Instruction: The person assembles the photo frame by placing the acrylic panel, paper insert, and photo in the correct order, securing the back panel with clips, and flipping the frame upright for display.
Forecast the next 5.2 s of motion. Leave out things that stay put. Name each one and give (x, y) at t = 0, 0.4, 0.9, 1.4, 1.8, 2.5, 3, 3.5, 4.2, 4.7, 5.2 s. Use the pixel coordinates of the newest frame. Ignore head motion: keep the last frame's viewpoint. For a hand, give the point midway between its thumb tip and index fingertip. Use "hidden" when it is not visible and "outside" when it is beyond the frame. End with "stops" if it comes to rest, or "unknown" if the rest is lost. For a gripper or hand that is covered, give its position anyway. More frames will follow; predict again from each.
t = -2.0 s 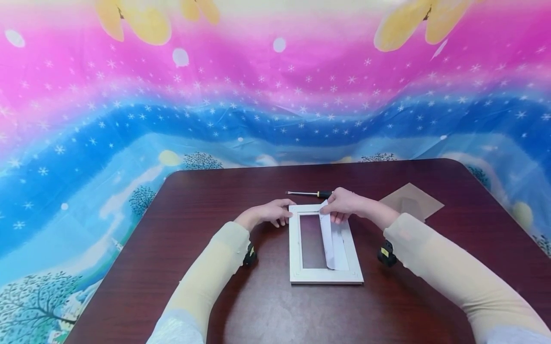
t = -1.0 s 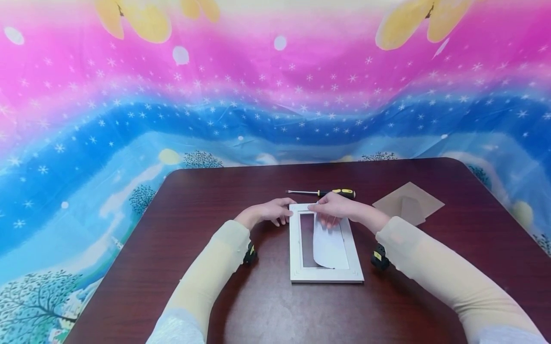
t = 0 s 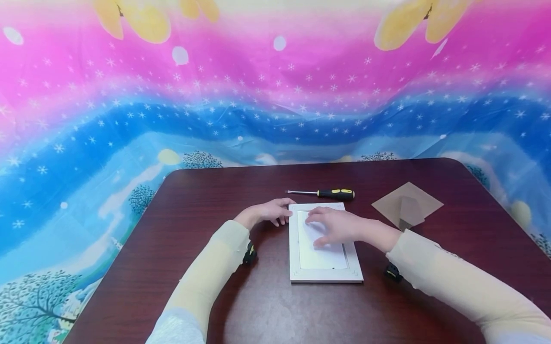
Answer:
right hand: (312, 235) (315, 241) (316, 242) (316, 242) (316, 236) (349, 205) (376, 191) (399, 188) (409, 196) (408, 207) (408, 206)

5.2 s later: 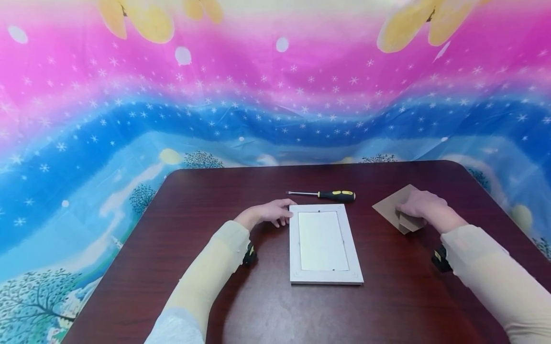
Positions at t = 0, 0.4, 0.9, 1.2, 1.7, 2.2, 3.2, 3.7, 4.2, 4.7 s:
brown back panel with stand: (405, 207) (406, 208) (405, 207) (403, 207) (403, 204) (399, 201) (379, 200) (371, 202) (365, 205) (356, 212)
right hand: (409, 208) (408, 211) (411, 204) (412, 202) (412, 197) (407, 196) (383, 197) (374, 197) (365, 200) (357, 208)

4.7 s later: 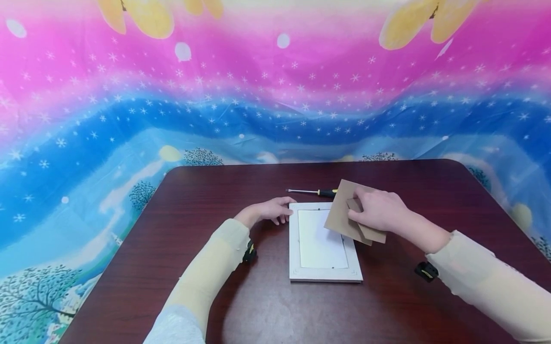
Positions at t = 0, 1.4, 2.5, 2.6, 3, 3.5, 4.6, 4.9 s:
brown back panel with stand: (357, 211) (336, 228) (325, 241) stops
right hand: (357, 206) (335, 224) (322, 237) stops

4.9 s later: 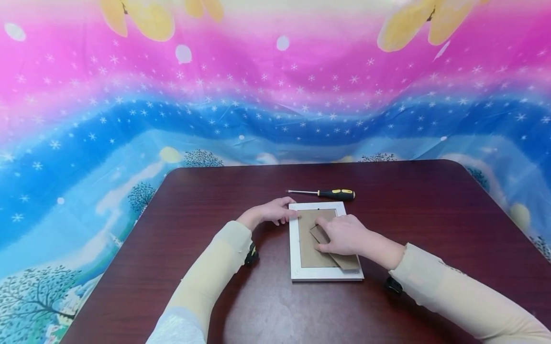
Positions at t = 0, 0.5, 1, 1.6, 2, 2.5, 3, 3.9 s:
black and yellow screwdriver: (322, 193) (322, 193) (322, 193) (322, 193) (322, 193) (322, 193) (322, 191) (353, 193)
right hand: (320, 238) (319, 238) (320, 236) (326, 202) (328, 193) (330, 196) (332, 194) (364, 199)

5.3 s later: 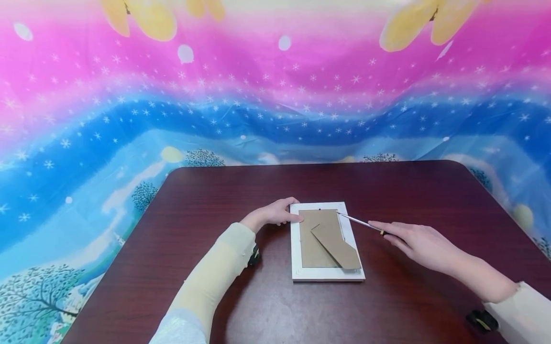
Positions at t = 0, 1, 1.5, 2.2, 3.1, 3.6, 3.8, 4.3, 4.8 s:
black and yellow screwdriver: (383, 232) (386, 250) (385, 251) (386, 250) (385, 248) (382, 250) (382, 250) (383, 239) (379, 226)
right hand: (381, 233) (394, 256) (392, 258) (393, 256) (393, 256) (390, 257) (391, 256) (384, 244) (374, 226)

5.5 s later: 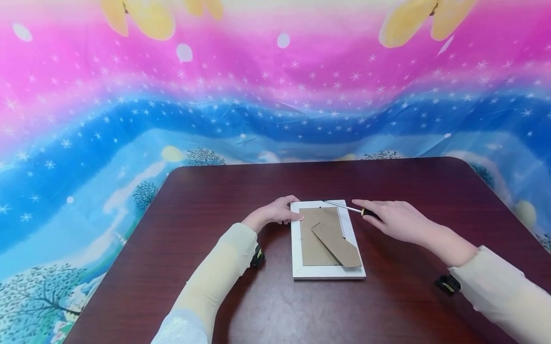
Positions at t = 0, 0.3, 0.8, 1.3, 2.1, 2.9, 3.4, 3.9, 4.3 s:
black and yellow screwdriver: (364, 212) (358, 214) (358, 216) (357, 219) (356, 221) (356, 224) (357, 222) (359, 217) (354, 222)
right hand: (362, 211) (358, 215) (357, 219) (356, 221) (355, 224) (357, 228) (357, 224) (359, 218) (354, 226)

